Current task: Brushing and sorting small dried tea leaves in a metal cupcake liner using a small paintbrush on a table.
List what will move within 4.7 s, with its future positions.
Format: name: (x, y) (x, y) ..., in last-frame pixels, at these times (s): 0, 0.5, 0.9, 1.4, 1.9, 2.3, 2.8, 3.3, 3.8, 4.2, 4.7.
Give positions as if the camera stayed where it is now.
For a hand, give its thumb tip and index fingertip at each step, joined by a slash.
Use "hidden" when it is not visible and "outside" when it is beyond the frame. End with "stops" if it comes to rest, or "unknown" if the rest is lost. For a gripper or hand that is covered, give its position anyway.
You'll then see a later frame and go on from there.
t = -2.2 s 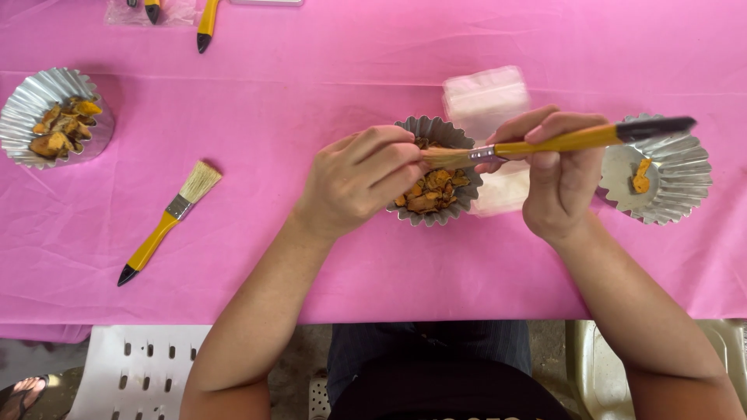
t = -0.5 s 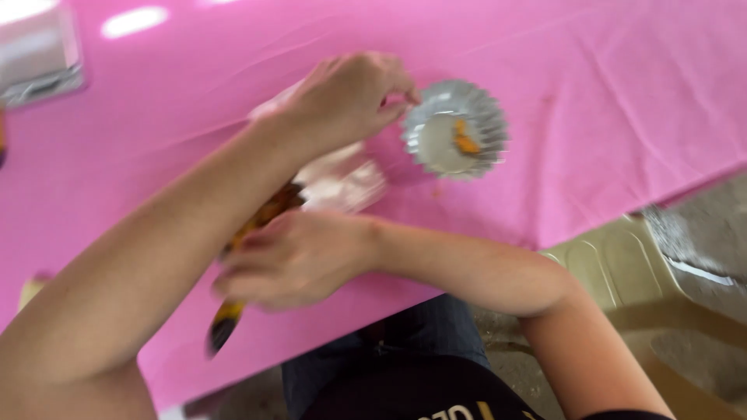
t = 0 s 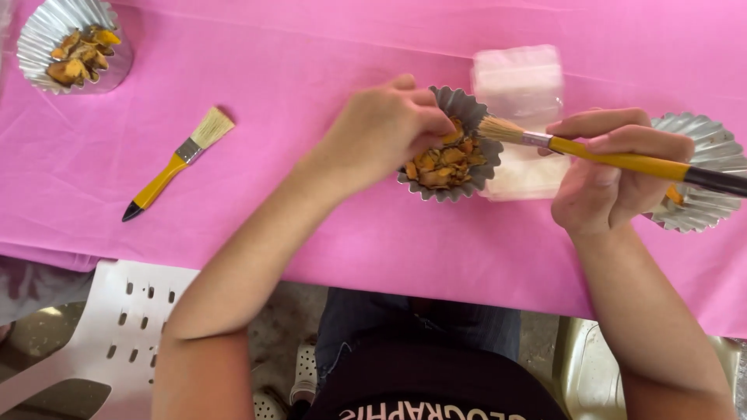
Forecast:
yellow-handled paintbrush: (607, 156) (587, 143) (586, 135) (602, 137) (576, 162) (531, 177) (492, 166) (520, 180) (507, 153) (516, 137) (535, 169)
left hand: (442, 141)/(448, 136) (437, 152)/(436, 155) (428, 139)/(442, 131) (437, 141)/(447, 145) (437, 130)/(448, 98) (425, 119)/(429, 69) (424, 121)/(418, 61) (427, 119)/(419, 65) (427, 117)/(421, 74) (427, 115)/(423, 79) (431, 116)/(430, 79)
right hand: (616, 158)/(601, 142) (612, 144)/(603, 136) (606, 139)/(602, 127) (608, 138)/(597, 125) (573, 155)/(569, 150) (512, 186)/(511, 173) (493, 165)/(489, 163) (504, 175)/(504, 173) (508, 153)/(498, 150) (520, 140)/(508, 135) (520, 170)/(515, 167)

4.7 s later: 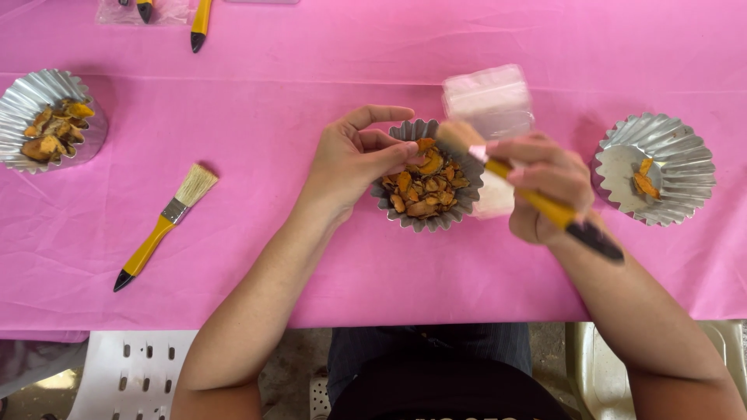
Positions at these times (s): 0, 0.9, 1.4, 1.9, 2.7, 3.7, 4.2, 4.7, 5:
yellow-handled paintbrush: (523, 188) (575, 168) (548, 146) (558, 166) (517, 218) (513, 210) (592, 150) (593, 174) (589, 149)
small dried orange-brown slice: (425, 145) (431, 146) (413, 148) (422, 148) (430, 157) (425, 152) (439, 149) (440, 160) (444, 163)
left hand: (417, 148)/(411, 113) (423, 149)/(428, 151) (401, 150)/(404, 148) (411, 150)/(413, 147) (423, 160)/(425, 145) (418, 157)/(423, 144) (426, 150)/(428, 151) (437, 157)/(431, 168) (448, 158)/(440, 170)
right hand: (508, 191)/(503, 187) (564, 161)/(555, 150) (541, 151)/(527, 136) (537, 181)/(520, 162) (507, 212)/(500, 214) (496, 206)/(494, 209) (591, 153)/(583, 138) (580, 169)/(568, 154) (577, 154)/(568, 143)

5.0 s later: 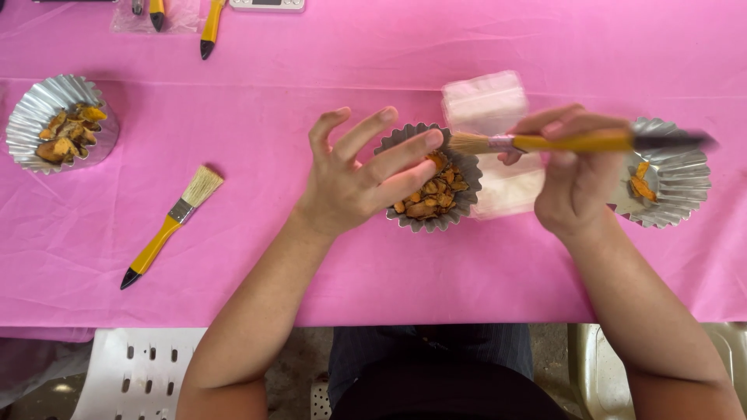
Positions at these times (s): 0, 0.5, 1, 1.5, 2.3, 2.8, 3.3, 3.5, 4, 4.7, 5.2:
yellow-handled paintbrush: (572, 142) (543, 140) (534, 143) (543, 186) (494, 207) (561, 169) (521, 174) (546, 169) (488, 183) (449, 289) (469, 289)
fluted metal cupcake liner with dried slices: (427, 177) (427, 177) (415, 183) stops
small dried orange-brown slice: (437, 159) (430, 161) (423, 163) (417, 165) (416, 159) (424, 155) hidden hidden hidden (640, 180) (585, 173)
left hand: (441, 155)/(432, 166) (417, 154)/(415, 151) (381, 196)/(373, 183) (409, 174)/(417, 158) (413, 161)/(419, 146) (414, 161)/(424, 140) (417, 159)/(416, 151) (404, 147)/(410, 153) (400, 153)/(406, 147) (624, 173)/(634, 171) (571, 156)/(609, 133)
right hand: (560, 147)/(552, 137) (536, 144)/(523, 130) (529, 145)/(520, 134) (537, 180)/(532, 173) (495, 205)/(489, 197) (552, 168)/(544, 157) (519, 170)/(507, 160) (534, 165)/(527, 157) (485, 182)/(476, 181) (446, 285)/(436, 275) (461, 282)/(457, 274)

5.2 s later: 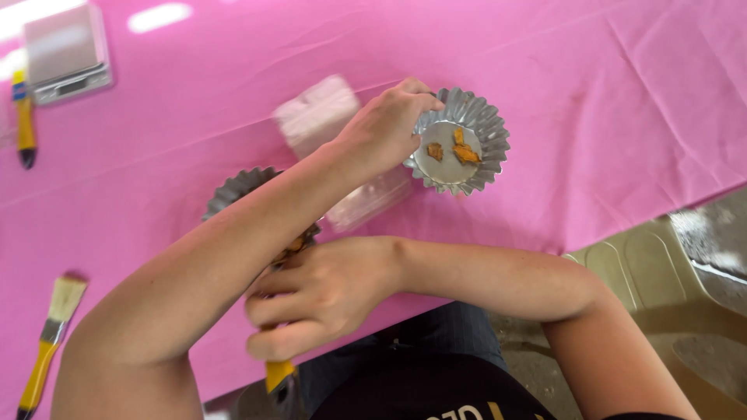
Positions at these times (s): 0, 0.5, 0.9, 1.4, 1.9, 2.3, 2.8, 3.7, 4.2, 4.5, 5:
yellow-handled paintbrush: (275, 344) (361, 217) (321, 210) (309, 197) (325, 204) (334, 204) (332, 213) (303, 203) (331, 244) (315, 174) (278, 196)
small bright orange dried slice: hidden hidden hidden hidden (238, 210) (232, 209) (233, 207) (231, 205) (234, 208) (221, 195) (237, 210)
left hand: (415, 141)/(440, 107) (223, 187)/(228, 179) (246, 232)/(258, 221) (244, 203)/(251, 194) (234, 215)/(240, 200) (222, 215)/(230, 217) (226, 211)/(228, 220) (222, 208)/(225, 219) (227, 210)/(224, 222) (216, 202)/(216, 202) (227, 227)/(218, 226)
right hand: (260, 343)/(262, 332) (335, 217)/(331, 217) (317, 207)/(309, 193) (311, 199)/(310, 181) (320, 204)/(317, 189) (327, 202)/(323, 190) (311, 214)/(304, 200) (302, 217)/(291, 203) (314, 246)/(307, 241) (312, 185)/(305, 168) (255, 205)/(256, 198)

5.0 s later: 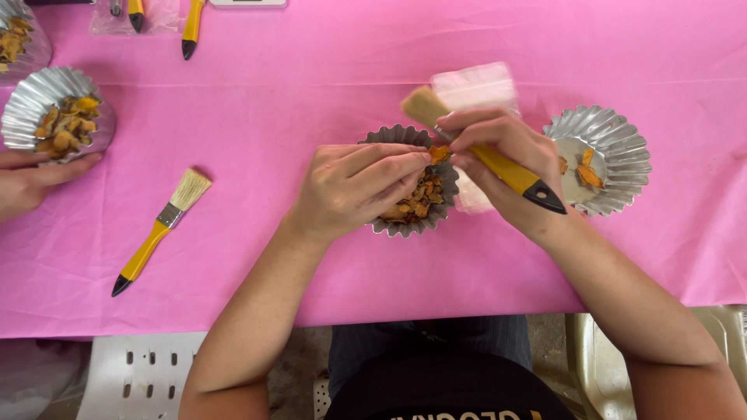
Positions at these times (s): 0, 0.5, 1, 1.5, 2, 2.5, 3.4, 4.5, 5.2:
yellow-handled paintbrush: (484, 152) (486, 154) (487, 203) (482, 177) (490, 197) (492, 160) (594, 97) (577, 76) outside
small bright orange dried slice: (439, 153) (445, 146) (420, 136) (415, 131) (418, 137) (415, 137) (439, 151) (459, 168) (562, 182)
left hand: (422, 165)/(422, 161) (438, 162)/(436, 151) (411, 139)/(412, 127) (410, 138)/(409, 123) (414, 143)/(412, 128) (409, 143)/(407, 128) (427, 166)/(439, 162) (450, 186)/(457, 183) (551, 119)/(582, 126)
right hand: (454, 153)/(460, 147) (448, 146)/(451, 147) (448, 185)/(450, 180) (444, 166)/(445, 159) (450, 178)/(464, 177) (460, 153)/(476, 160) (565, 98)/(574, 95) (557, 92)/(544, 71) outside

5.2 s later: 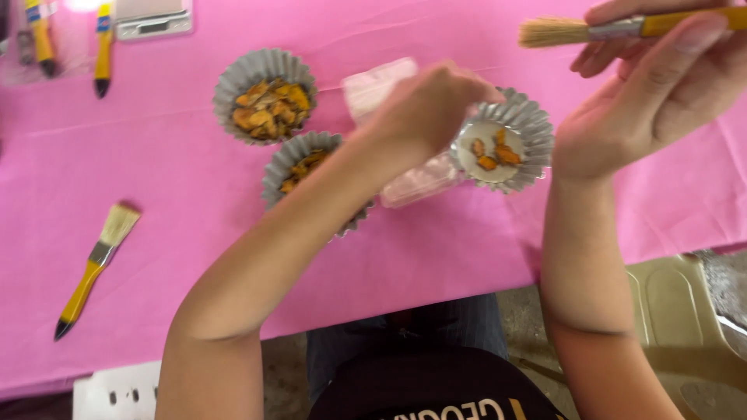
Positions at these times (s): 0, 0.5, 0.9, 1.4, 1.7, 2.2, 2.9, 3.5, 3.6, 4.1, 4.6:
yellow-handled paintbrush: (654, 26) (378, 91) (383, 153) (363, 177) (360, 181) (384, 123) (353, 185) (362, 209) (353, 176) (381, 180) (332, 184)
dried orange slice: hidden hidden (309, 185) (294, 176) (296, 174) (302, 166) (296, 172) (295, 176) (289, 171) (305, 168) (299, 169)
left hand: (454, 109)/(485, 111) (309, 202)/(317, 190) (301, 193)/(310, 184) (293, 177)/(289, 151) (296, 178)/(289, 153) (298, 178)/(291, 148) (298, 176)/(278, 121) (296, 178)/(278, 122) (288, 172)/(270, 122) (294, 170)/(279, 118) (295, 170)/(275, 114)
right hand: (706, 28)/outside (382, 87)/(379, 66) (363, 159)/(359, 141) (351, 172)/(336, 166) (350, 171)/(332, 162) (360, 137)/(354, 115) (334, 188)/(323, 166) (333, 209)/(342, 193) (339, 177)/(341, 171) (340, 177)/(343, 174) (324, 190)/(323, 181)

